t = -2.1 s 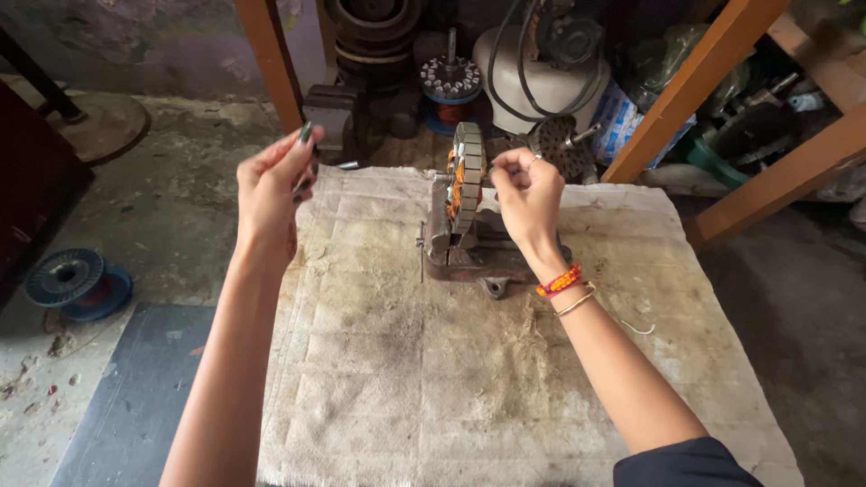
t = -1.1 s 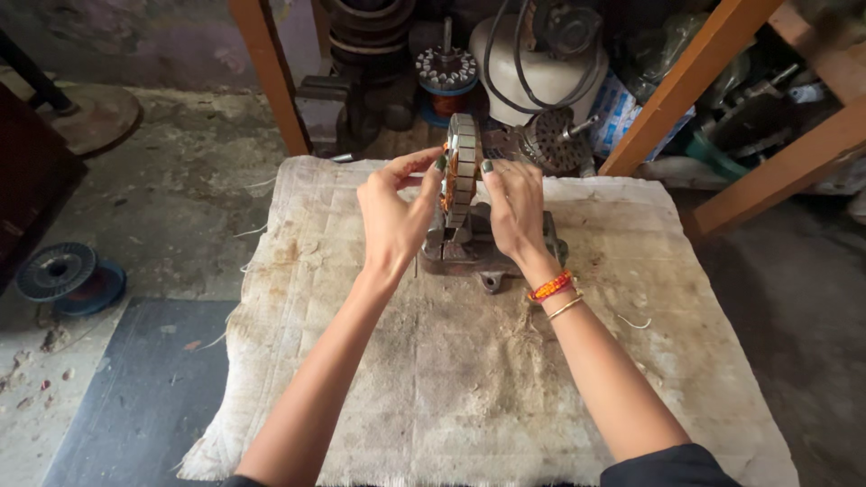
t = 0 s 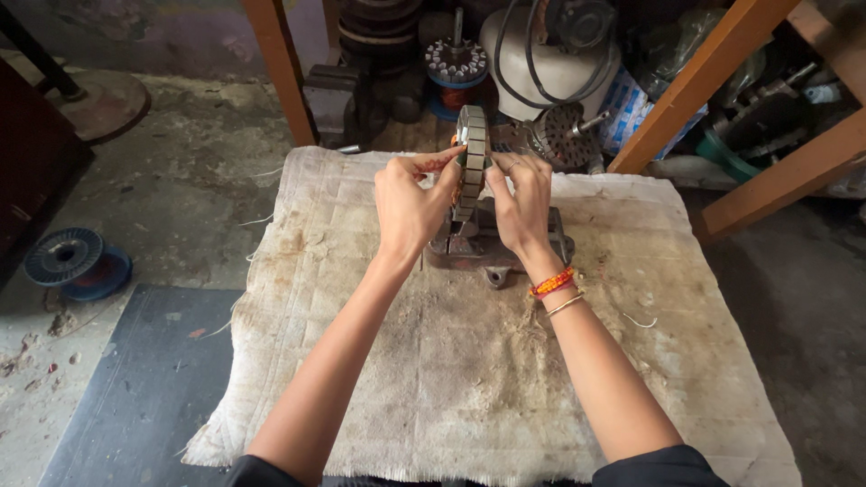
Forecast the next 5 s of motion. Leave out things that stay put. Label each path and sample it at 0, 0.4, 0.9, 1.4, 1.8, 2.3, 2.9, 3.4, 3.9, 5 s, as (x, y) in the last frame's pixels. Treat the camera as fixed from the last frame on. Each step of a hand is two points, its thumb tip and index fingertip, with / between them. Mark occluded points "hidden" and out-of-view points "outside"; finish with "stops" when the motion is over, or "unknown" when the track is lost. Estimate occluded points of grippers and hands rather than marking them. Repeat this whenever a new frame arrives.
thin copper wire: (457, 157) (456, 158) (457, 157) (456, 155) (457, 154) (457, 155) (450, 183) (440, 240) (450, 196) (438, 148)
left hand: (453, 163)/(454, 144) (452, 163)/(453, 143) (455, 158)/(450, 144) (453, 159)/(450, 145) (453, 155)/(448, 147) (452, 157)/(448, 149) (431, 201)/(436, 173) (421, 268)/(436, 248) (404, 217)/(417, 217) (407, 157)/(414, 151)
right hand: (489, 165)/(486, 159) (487, 166)/(484, 160) (489, 162)/(484, 161) (490, 158)/(485, 168) (490, 157)/(485, 168) (492, 163)/(483, 164) (509, 167)/(497, 151) (452, 230)/(438, 215) (509, 173)/(505, 163) (502, 145)/(493, 138)

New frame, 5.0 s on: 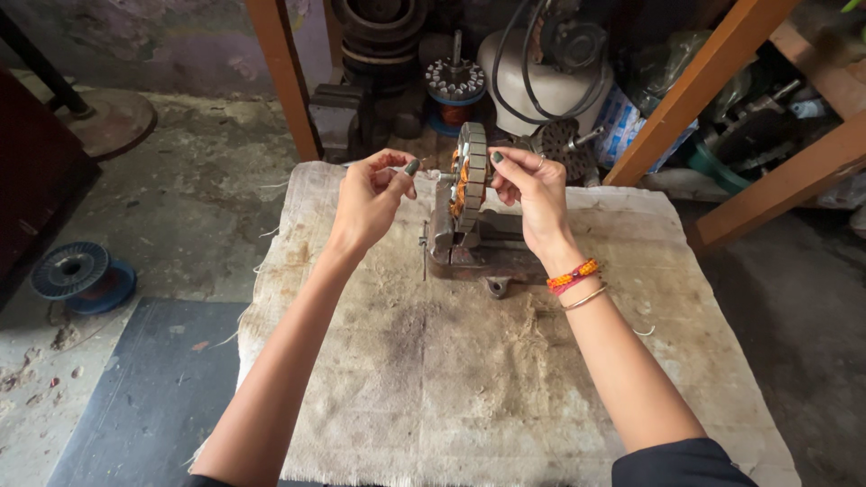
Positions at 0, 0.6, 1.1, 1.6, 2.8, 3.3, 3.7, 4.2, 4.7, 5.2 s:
thin copper wire: (438, 162) (439, 161) (437, 164) (421, 197) (464, 195) (462, 173) (444, 158) (435, 202) (441, 265) (481, 245)
left hand: (408, 171)/(415, 165) (411, 174)/(416, 166) (411, 172)/(415, 166) (373, 219)/(380, 206) (434, 223)/(445, 214) (428, 173)/(436, 166) (418, 156)/(425, 151) (399, 227)/(405, 217) (437, 308)/(445, 299) (445, 295)/(458, 285)
right hand: (500, 160)/(491, 153) (504, 156)/(496, 149) (501, 164)/(493, 155) (506, 170)/(503, 160) (509, 179)/(497, 179) (513, 173)/(504, 178) (507, 170)/(498, 175) (496, 180)/(490, 176) (443, 240)/(438, 234) (514, 189)/(510, 177)

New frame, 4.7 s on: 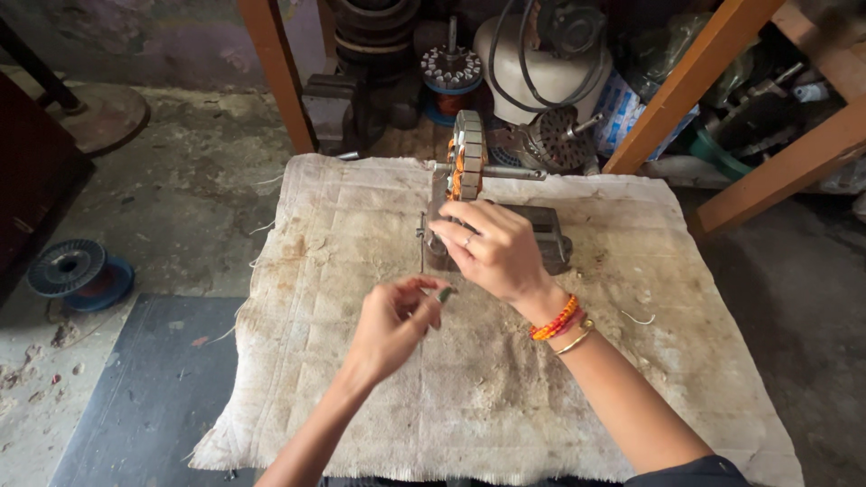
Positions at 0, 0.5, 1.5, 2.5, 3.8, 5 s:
thin copper wire: (440, 257) (479, 236) (439, 142) (429, 236) (448, 250) (429, 147)
left hand: (436, 300)/(444, 291) (444, 287)/(457, 277) (400, 133)/(413, 136) (391, 292)/(398, 298) (422, 298)/(435, 297) (376, 149)/(388, 155)
right hand: (441, 232)/(436, 225) (512, 178)/(508, 167) (521, 153)/(517, 149) (491, 198)/(481, 187) (480, 207)/(472, 196) (502, 150)/(499, 150)

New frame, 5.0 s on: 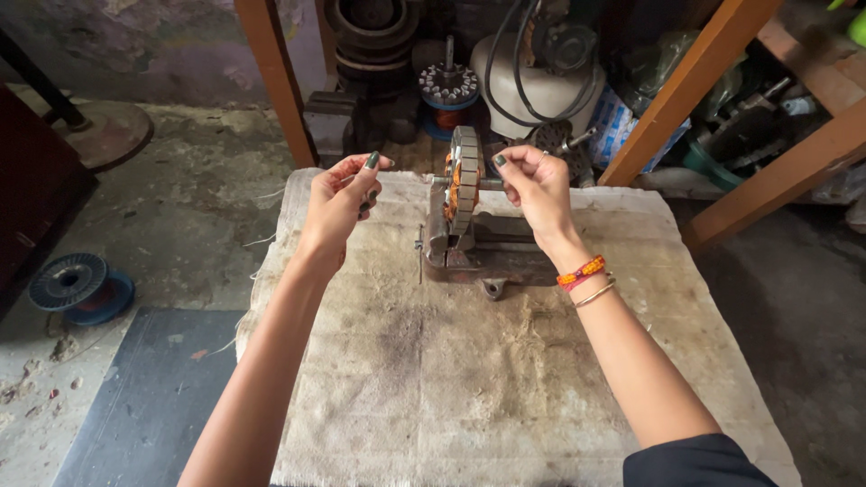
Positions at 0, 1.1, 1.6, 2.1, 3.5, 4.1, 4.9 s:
thin copper wire: (426, 161) (422, 247) (429, 243) (421, 235) (380, 155) (426, 169) (464, 167)
left hand: (375, 163)/(387, 169) (373, 302)/(384, 305) (394, 300)/(404, 296) (380, 293)/(388, 291) (297, 155)/(303, 156) (363, 190)/(353, 165) (458, 164)/(462, 169)
right hand: (498, 163)/(495, 163) (475, 219)/(463, 212) (499, 208)/(476, 184) (500, 211)/(475, 185) (493, 173)/(481, 153) (505, 164)/(496, 150) (501, 164)/(492, 156)

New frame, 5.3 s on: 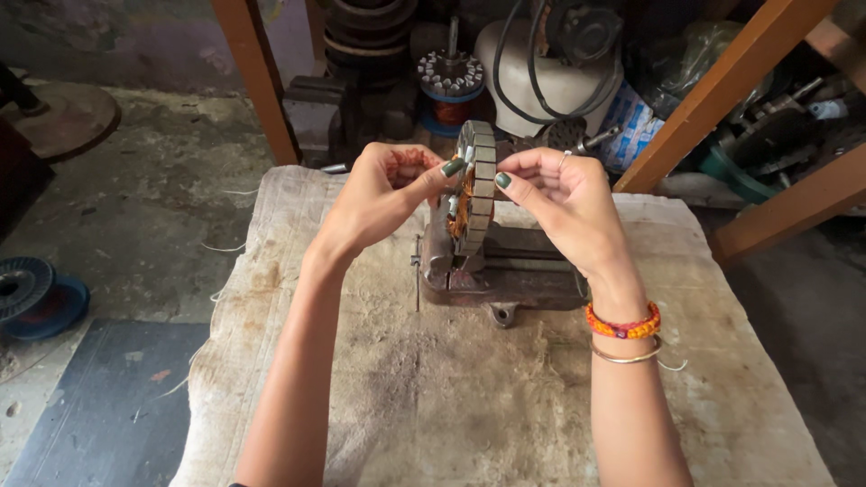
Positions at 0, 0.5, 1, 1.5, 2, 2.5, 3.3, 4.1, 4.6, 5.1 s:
thin copper wire: (468, 169) (467, 194) (467, 192) (467, 187) (468, 187) (468, 187) (467, 184) (468, 187) (453, 214) (455, 225)
left hand: (449, 174)/(453, 179) (461, 202)/(461, 196) (458, 193)/(464, 194) (461, 186)/(465, 193) (457, 187)/(460, 203) (465, 184)/(467, 202) (462, 186)/(465, 208) (440, 194)/(434, 205) (428, 233)/(422, 238) (440, 248)/(435, 265)
right hand: (504, 184)/(500, 170) (503, 191)/(493, 172) (502, 190)/(493, 171) (510, 182)/(499, 171) (506, 186)/(499, 192) (507, 186)/(500, 195) (505, 190)/(500, 201) (507, 182)/(507, 178) (516, 171)/(507, 164) (510, 205)/(491, 186)

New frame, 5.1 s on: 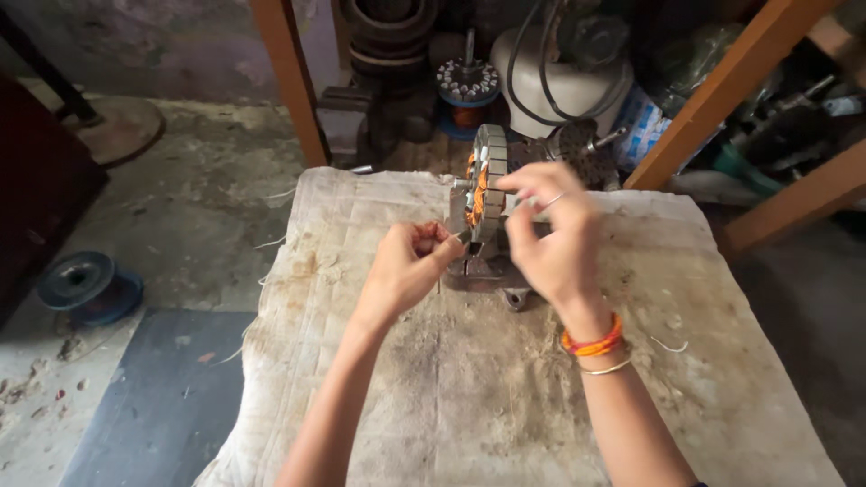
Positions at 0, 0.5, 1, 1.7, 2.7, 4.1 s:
thin copper wire: (471, 221) (478, 226) (486, 167) (446, 168) (480, 201) (480, 236)
left hand: (457, 242)/(453, 258) (461, 247)/(461, 259) (463, 163)/(465, 167) (405, 182)/(408, 179) (452, 222)/(455, 220) (474, 277)/(472, 274)
right hand: (522, 201)/(504, 183) (508, 200)/(500, 192) (522, 174)/(510, 172) (506, 170)/(499, 165) (515, 179)/(509, 172) (490, 199)/(487, 192)

